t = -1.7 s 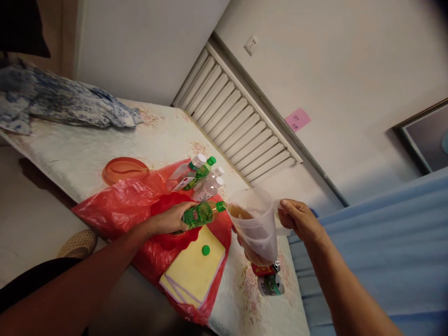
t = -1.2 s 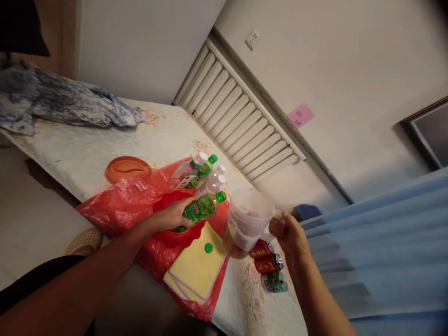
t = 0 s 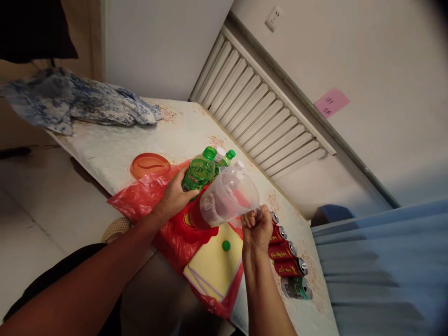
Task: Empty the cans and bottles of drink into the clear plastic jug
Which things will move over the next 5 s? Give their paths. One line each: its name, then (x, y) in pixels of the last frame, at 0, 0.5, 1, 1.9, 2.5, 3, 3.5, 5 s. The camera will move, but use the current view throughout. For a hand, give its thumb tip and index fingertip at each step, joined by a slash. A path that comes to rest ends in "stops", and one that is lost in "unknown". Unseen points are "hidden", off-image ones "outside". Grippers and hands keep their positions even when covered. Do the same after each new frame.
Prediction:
green tea bottle: (199, 173) (196, 171) (197, 172) (179, 184) (228, 272) (258, 310) stops
green bottle cap: (226, 245) (226, 245) (226, 245) (234, 252) (328, 329) outside outside outside
left hand: (197, 190)/(195, 167) (196, 189)/(192, 166) (198, 190)/(194, 166) (184, 203)/(175, 180) (228, 300)/(222, 254) outside/(253, 291) outside/(256, 294) outside/(253, 296)
right hand: (264, 203)/(256, 219) (255, 210)/(246, 224) (235, 242)/(239, 235) (230, 250)/(230, 244) (285, 294)/(282, 271) outside/(334, 331) outside/(323, 326) outside/(317, 309)

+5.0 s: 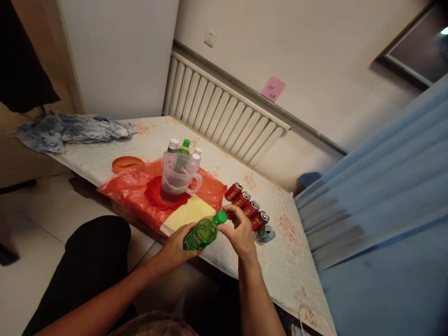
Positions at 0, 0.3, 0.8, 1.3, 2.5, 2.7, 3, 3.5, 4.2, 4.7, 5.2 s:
green tea bottle: (202, 233) (203, 234) (208, 226) (221, 227) (225, 222) (226, 224) (225, 227) (223, 234) (243, 207) (234, 198) (233, 199)
green bottle cap: (222, 217) (223, 216) (225, 207) (244, 206) (250, 200) (251, 204) (251, 206) (240, 214) (256, 194) (244, 187) (244, 188)
left hand: (199, 249)/(200, 226) (200, 250)/(202, 226) (201, 242)/(203, 219) (207, 248)/(211, 220) (211, 246)/(213, 222) (213, 245)/(212, 224) (211, 249)/(213, 226) (210, 254)/(214, 232) (202, 218)/(201, 218) stops
right hand: (215, 224)/(222, 209) (219, 222)/(224, 208) (212, 234)/(220, 216) (221, 234)/(225, 221) (226, 235)/(231, 220) (216, 235)/(226, 222) (219, 235)/(227, 223) (216, 248)/(221, 229) (239, 213)/(243, 206) (232, 203)/(236, 195) (226, 211)/(233, 208)

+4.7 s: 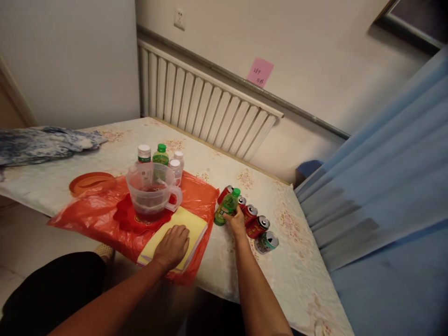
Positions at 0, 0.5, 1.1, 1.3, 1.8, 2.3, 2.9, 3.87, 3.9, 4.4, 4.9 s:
green tea bottle: (227, 207) (227, 207) (225, 200) stops
right hand: (225, 213)/(229, 202) (220, 221)/(228, 216) (219, 214)/(225, 211) (218, 213)/(225, 210) (219, 213)/(225, 210) (219, 213)/(225, 210) (219, 213)/(224, 210) (221, 222)/(223, 219) (221, 223)/(222, 220) (219, 235)/(217, 230) (218, 239)/(215, 235)

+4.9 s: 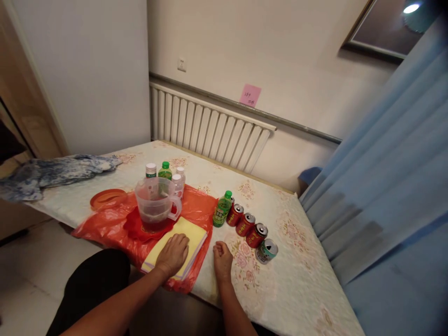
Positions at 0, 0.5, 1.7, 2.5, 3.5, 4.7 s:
clear bottle with white label: (176, 189) (176, 189) (176, 189) (176, 189) (176, 189) (200, 207)
white bottle cap: (176, 177) (176, 177) (176, 177) (176, 177) (176, 177) (209, 197)
left hand: (186, 246)/(189, 245) (186, 246)/(189, 245) (191, 235)/(193, 234) (188, 237)/(193, 238) (185, 238)/(189, 238) (188, 237)/(190, 221)
right hand: (217, 248)/(215, 244) (217, 248)/(213, 244) (216, 246)/(212, 243) (214, 246)/(212, 243) (180, 187)/(179, 174) (206, 201)/(206, 194)

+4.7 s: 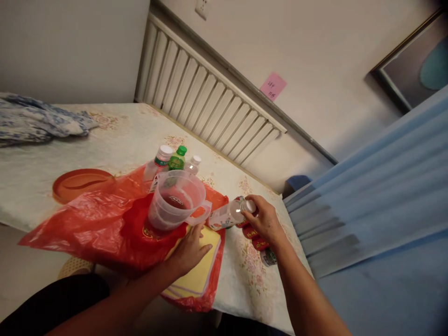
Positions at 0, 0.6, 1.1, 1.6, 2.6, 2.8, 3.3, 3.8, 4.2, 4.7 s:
clear plastic jug: (174, 202) (174, 202) (174, 202) (174, 202) (181, 193) (197, 187) (244, 203) (248, 224) (242, 229) (242, 229)
clear bottle with white label: (230, 214) (222, 245) (220, 249) (215, 252) (210, 259) (209, 252) (201, 223) (191, 214) stops
white bottle cap: (251, 206) (241, 233) (221, 233) (207, 233) hidden hidden hidden (201, 239) stops
left hand: (206, 244)/(206, 223) (212, 265)/(218, 236) (208, 270)/(215, 243) (202, 277)/(210, 241) (189, 293)/(206, 250) (189, 285)/(207, 240) (186, 246)/(197, 214) (179, 233)/(186, 206) stops
right hand: (245, 210)/(243, 200) (233, 242)/(232, 228) unknown

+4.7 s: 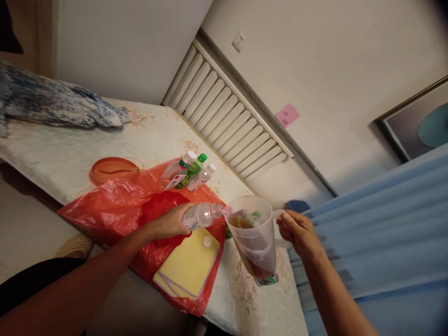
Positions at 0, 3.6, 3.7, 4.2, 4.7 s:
clear plastic jug: (253, 237) hidden (249, 236) (242, 228) (228, 208)
clear bottle with white label: (202, 216) (199, 219) (199, 219) (198, 212) (187, 189)
left hand: (191, 230)/(198, 210) (189, 231)/(198, 215) (189, 232)/(197, 215) (188, 227)/(195, 206) (184, 205)/(182, 184)

